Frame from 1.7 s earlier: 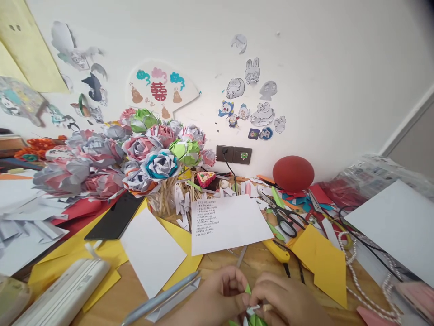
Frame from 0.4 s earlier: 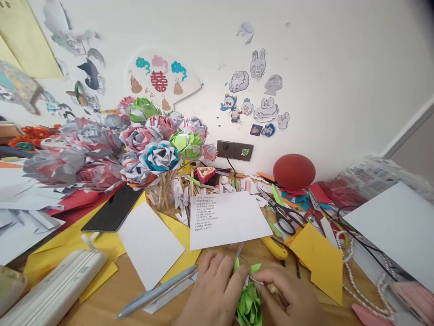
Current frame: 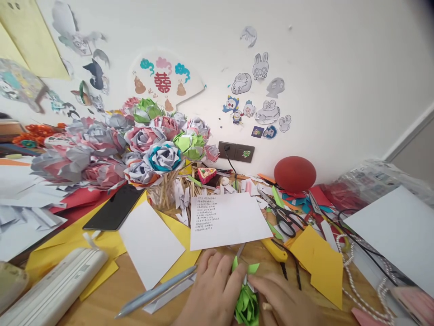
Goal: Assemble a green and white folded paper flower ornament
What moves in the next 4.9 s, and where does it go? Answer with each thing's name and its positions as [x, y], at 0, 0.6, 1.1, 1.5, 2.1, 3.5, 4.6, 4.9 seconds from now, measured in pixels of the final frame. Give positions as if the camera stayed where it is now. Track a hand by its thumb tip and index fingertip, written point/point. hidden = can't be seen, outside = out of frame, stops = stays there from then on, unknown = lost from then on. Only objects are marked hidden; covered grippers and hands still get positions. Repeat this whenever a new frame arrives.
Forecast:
green and white paper flower: [247, 303] [241, 292] [247, 288] [253, 300] [253, 301] [251, 304] [254, 314] [252, 314]
thin wooden stick: [263, 291] [266, 298] hidden hidden hidden [271, 284] [273, 286] [272, 283]
left hand: [246, 305]/[246, 271] [242, 299]/[249, 267] [253, 316]/[242, 259] [242, 286]/[250, 276] [242, 290]/[251, 289] [247, 286]/[245, 297] [251, 292]/[249, 297] [255, 297]/[245, 300]
right hand: [264, 292]/[246, 283] [270, 275]/[260, 261] [264, 272]/[257, 267] [256, 282]/[248, 266] [255, 287]/[249, 279] [255, 297]/[256, 289] stops

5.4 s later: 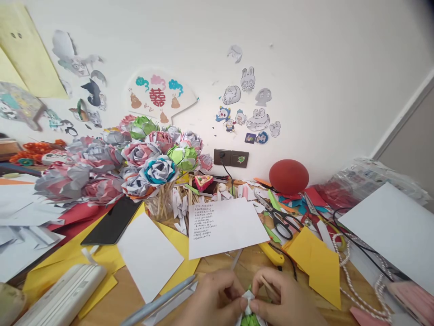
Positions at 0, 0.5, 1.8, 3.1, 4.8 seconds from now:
green and white paper flower: [249, 314] [250, 317] outside [250, 301] [240, 296]
thin wooden stick: [269, 288] hidden [274, 315] hidden [274, 293]
left hand: [245, 303]/[245, 308] [240, 320]/[245, 323] [253, 292]/[239, 294] outside/[252, 267] [252, 322]/[248, 270]
right hand: [253, 306]/[256, 303] [261, 317]/[255, 317] [264, 310]/[240, 309] outside/[240, 283] [250, 304]/[246, 284]

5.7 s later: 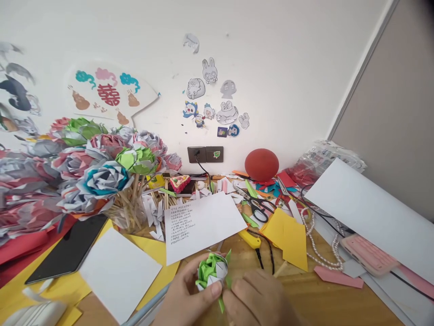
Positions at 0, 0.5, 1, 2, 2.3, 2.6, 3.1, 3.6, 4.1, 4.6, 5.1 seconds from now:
green and white paper flower: [212, 272] [211, 274] [224, 274] [214, 275] [220, 284] [221, 288] [224, 292] [224, 293] [224, 289] [223, 289] [221, 286]
thin wooden stick: [278, 272] [275, 264] [240, 292] [246, 288] [243, 290] [242, 292] [240, 296] [240, 296] [242, 272] hidden hidden
left hand: [221, 282]/[220, 256] [223, 287]/[218, 256] [224, 288]/[227, 263] [221, 282]/[219, 256] [225, 292]/[225, 262] [225, 294]/[227, 267] [224, 299]/[228, 269] [223, 298]/[227, 271] [223, 294]/[226, 268] [221, 295]/[226, 269] [219, 290]/[223, 265]
right hand: [233, 292]/[226, 293] [232, 313]/[234, 305] [238, 259]/[224, 254] [240, 263]/[231, 259] [234, 269]/[229, 276] [240, 273]/[228, 274] [234, 276]/[229, 280] [235, 274]/[235, 287] [234, 272]/[236, 276] [236, 272]/[236, 282] [239, 278]/[223, 269]

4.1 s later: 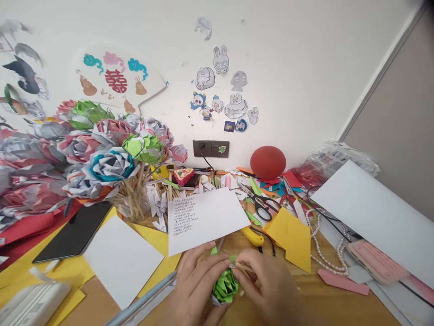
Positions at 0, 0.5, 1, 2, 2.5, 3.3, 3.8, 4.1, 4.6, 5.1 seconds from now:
green and white paper flower: [225, 284] [225, 284] [223, 281] [223, 282] [216, 272] [227, 286] [228, 288] [229, 291] stops
thin wooden stick: [244, 269] hidden hidden [254, 254] [251, 266] hidden hidden hidden hidden hidden
left hand: [224, 289]/[229, 264] [223, 290]/[228, 265] [220, 284]/[226, 260] [229, 303]/[225, 259] [222, 288]/[215, 243] [218, 284]/[229, 258] [218, 286]/[229, 262] [216, 290]/[231, 268] [214, 291]/[232, 271] [220, 292]/[231, 271]
right hand: [236, 268]/[238, 272] [239, 269]/[238, 278] [241, 274]/[226, 265] [237, 264]/[237, 256] [233, 274]/[230, 269] [239, 269]/[234, 273] [243, 271]/[233, 271] [243, 274]/[232, 271] [240, 274]/[238, 282] [243, 272]/[240, 273]

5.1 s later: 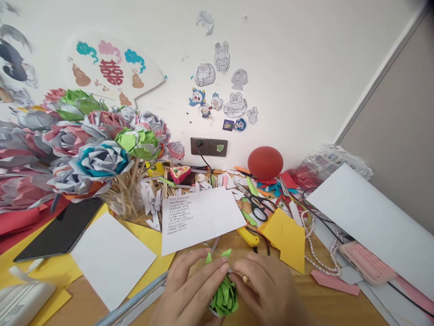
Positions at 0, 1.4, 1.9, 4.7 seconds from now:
green and white paper flower: [224, 295] [227, 295] [228, 268] [225, 289]
thin wooden stick: hidden [247, 280] [256, 251] hidden
left hand: [214, 294]/[226, 272] [216, 295]/[230, 266] [214, 282]/[218, 251] unknown
right hand: [238, 274]/[235, 274] [249, 255]/[235, 249] [238, 246]/[244, 261] [240, 271]/[234, 272]

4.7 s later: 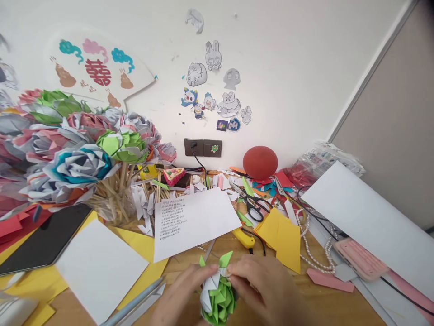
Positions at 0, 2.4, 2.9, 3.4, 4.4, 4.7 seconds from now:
green and white paper flower: [218, 296] [218, 285] [213, 284] [219, 287] [220, 293] [220, 292]
thin wooden stick: hidden [241, 284] [235, 293] hidden hidden hidden
right hand: [233, 277]/[228, 278] [254, 266]/[235, 246] [231, 262]/[228, 270] [236, 270]/[225, 272] [236, 275]/[228, 283] [234, 279]/[231, 286]

